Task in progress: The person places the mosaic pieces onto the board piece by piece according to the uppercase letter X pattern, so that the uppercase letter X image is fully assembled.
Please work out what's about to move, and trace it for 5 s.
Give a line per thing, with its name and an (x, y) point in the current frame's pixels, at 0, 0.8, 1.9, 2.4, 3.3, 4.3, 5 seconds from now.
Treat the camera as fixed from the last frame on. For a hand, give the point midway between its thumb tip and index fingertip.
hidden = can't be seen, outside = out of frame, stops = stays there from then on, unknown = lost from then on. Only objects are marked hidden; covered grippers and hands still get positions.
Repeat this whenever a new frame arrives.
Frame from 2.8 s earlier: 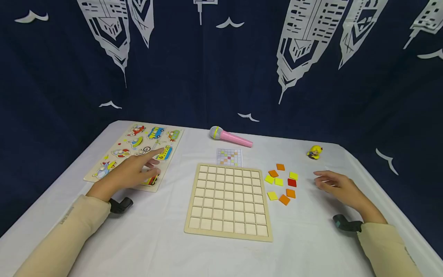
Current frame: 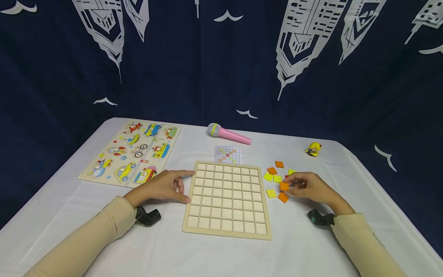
orange square mosaic tile: (284, 186) (270, 178) (243, 174) (230, 175) (215, 174) (209, 174) (209, 174)
right hand: (290, 189) (277, 181) (249, 176) (236, 176) (221, 175) (215, 176) (222, 171)

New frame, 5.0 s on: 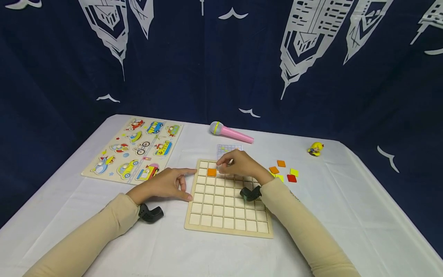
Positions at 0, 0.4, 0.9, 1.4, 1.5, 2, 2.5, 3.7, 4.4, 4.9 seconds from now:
yellow square mosaic tile: (273, 192) (273, 192) (273, 192) (273, 192) (273, 192) (273, 192) (272, 192) (257, 179) (250, 176) (248, 176)
right hand: (224, 170) (240, 167) (263, 174) (277, 186) (279, 187) (280, 192) (279, 193) (265, 182) (258, 178) (255, 179)

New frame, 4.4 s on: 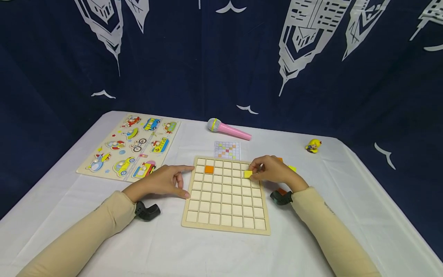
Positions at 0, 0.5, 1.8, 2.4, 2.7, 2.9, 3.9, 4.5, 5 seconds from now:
orange square mosaic tile: (282, 192) (282, 192) (282, 192) (282, 192) (282, 192) (283, 194) (272, 186) (261, 187) (251, 181)
right hand: (255, 176) (253, 176) (278, 180) (289, 186) (289, 191) (289, 193) (280, 187) (269, 188) (260, 184)

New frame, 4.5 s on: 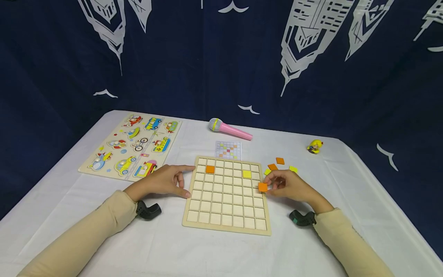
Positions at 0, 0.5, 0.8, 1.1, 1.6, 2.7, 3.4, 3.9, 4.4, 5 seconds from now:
orange square mosaic tile: (262, 187) (252, 181) (246, 178) (237, 176) (227, 175) (219, 178) stops
right hand: (270, 189) (261, 184) (253, 181) (245, 178) (234, 177) (226, 180) (235, 177) (256, 173) (270, 171) (275, 172)

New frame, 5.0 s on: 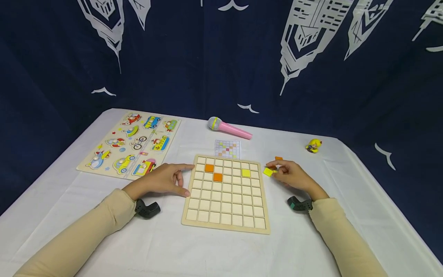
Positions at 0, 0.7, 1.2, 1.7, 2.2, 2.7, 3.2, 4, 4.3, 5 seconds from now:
yellow square mosaic tile: (268, 172) (268, 173) (265, 172) (255, 175) (247, 178) (240, 179) stops
right hand: (274, 171) (275, 174) (272, 173) (264, 178) (255, 180) (248, 181) (245, 181) (257, 178) (268, 177) (292, 177)

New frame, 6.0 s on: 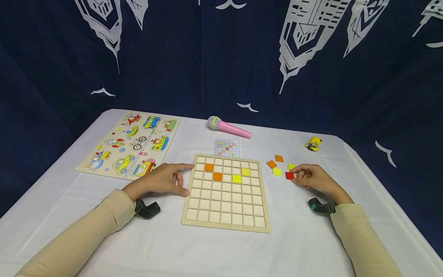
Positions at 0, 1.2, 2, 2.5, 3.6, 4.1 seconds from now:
red square mosaic tile: (289, 175) (271, 179) (254, 183) (244, 184) (227, 186) (226, 186)
right hand: (297, 177) (279, 181) (262, 187) (250, 187) (235, 188) (236, 187)

